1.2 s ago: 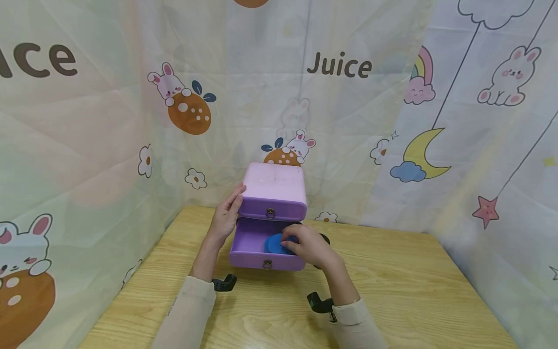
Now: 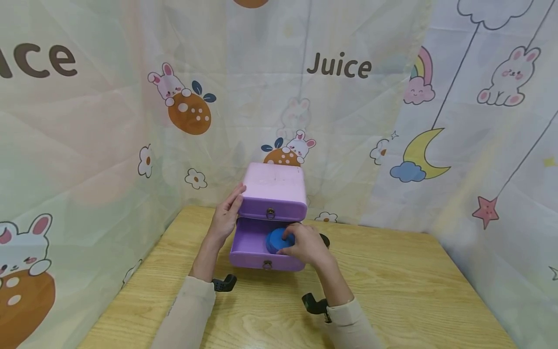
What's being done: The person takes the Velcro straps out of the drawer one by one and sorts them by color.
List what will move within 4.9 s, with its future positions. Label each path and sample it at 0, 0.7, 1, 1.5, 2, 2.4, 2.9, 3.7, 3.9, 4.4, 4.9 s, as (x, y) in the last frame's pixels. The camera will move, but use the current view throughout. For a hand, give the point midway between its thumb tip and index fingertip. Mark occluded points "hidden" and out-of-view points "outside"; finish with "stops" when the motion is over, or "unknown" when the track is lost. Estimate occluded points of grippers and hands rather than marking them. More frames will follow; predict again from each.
small blue Velcro strap roll: (282, 238) (282, 237) (285, 237) (291, 236) (304, 232) (310, 231) (321, 227) (331, 229) (334, 231) (337, 236) (338, 239)
right hand: (281, 249) (283, 245) (285, 245) (292, 244) (304, 239) (310, 237) (321, 232) (333, 233) (335, 235) (340, 240) (341, 243)

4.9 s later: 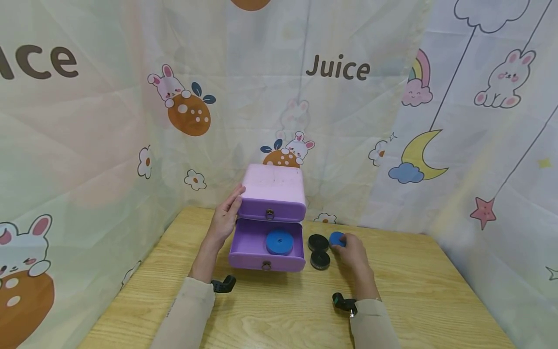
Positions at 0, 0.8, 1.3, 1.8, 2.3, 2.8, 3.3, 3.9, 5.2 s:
right hand: (340, 244) (332, 230) (316, 222) (297, 229) (283, 237) (278, 241) (278, 248) stops

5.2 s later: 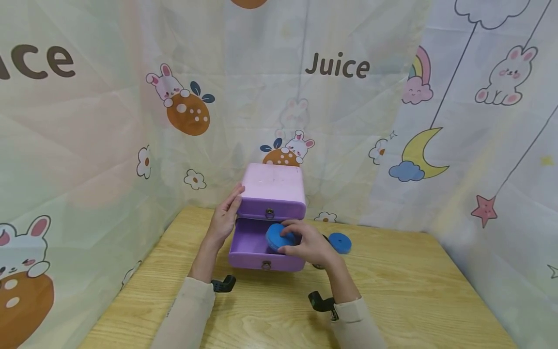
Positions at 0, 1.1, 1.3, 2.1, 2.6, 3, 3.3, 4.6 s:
large blue Velcro strap roll: (281, 237) (300, 231) (306, 230) (332, 240) (342, 257) (342, 259) (343, 262) (345, 266)
right hand: (281, 246) (301, 240) (308, 238) (333, 248) (344, 262) (345, 267) (344, 267) (320, 241)

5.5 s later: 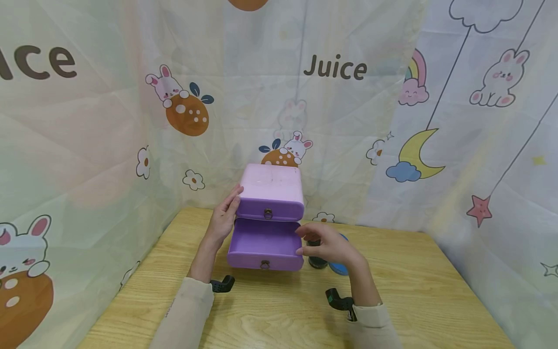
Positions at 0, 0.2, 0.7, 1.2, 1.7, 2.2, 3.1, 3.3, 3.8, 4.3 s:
purple plastic drawer: (265, 246) (265, 246) (265, 246) (265, 246) (265, 246) (265, 245) (265, 243) (265, 239) (267, 232) (267, 230)
right hand: (297, 245) (295, 248) (284, 257) (279, 267) (270, 286) (265, 289) (266, 269) (263, 256) (266, 249) (263, 249)

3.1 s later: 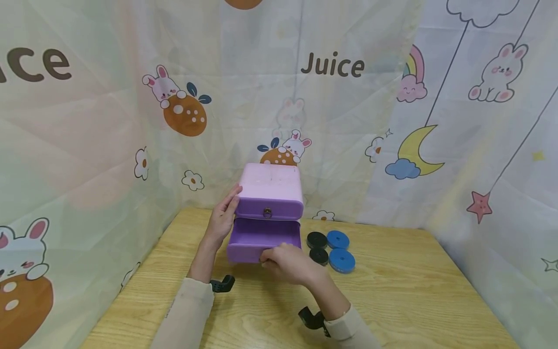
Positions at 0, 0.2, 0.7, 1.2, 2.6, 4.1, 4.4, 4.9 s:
purple plastic drawer: (264, 242) (264, 238) (266, 232) stops
right hand: (265, 268) (262, 255) (266, 249) (263, 249) (263, 244) (264, 262) (265, 261) (269, 255)

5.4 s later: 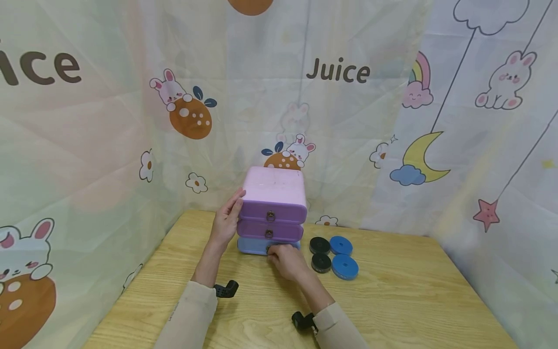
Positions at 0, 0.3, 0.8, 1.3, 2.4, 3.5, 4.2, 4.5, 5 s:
light blue plastic drawer: (268, 247) (268, 248) (268, 250) (268, 250) (267, 252) (266, 258) (266, 263) stops
right hand: (270, 259) (269, 260) (268, 263) (268, 265) (267, 270) (267, 281) (267, 295) (265, 290) (280, 257)

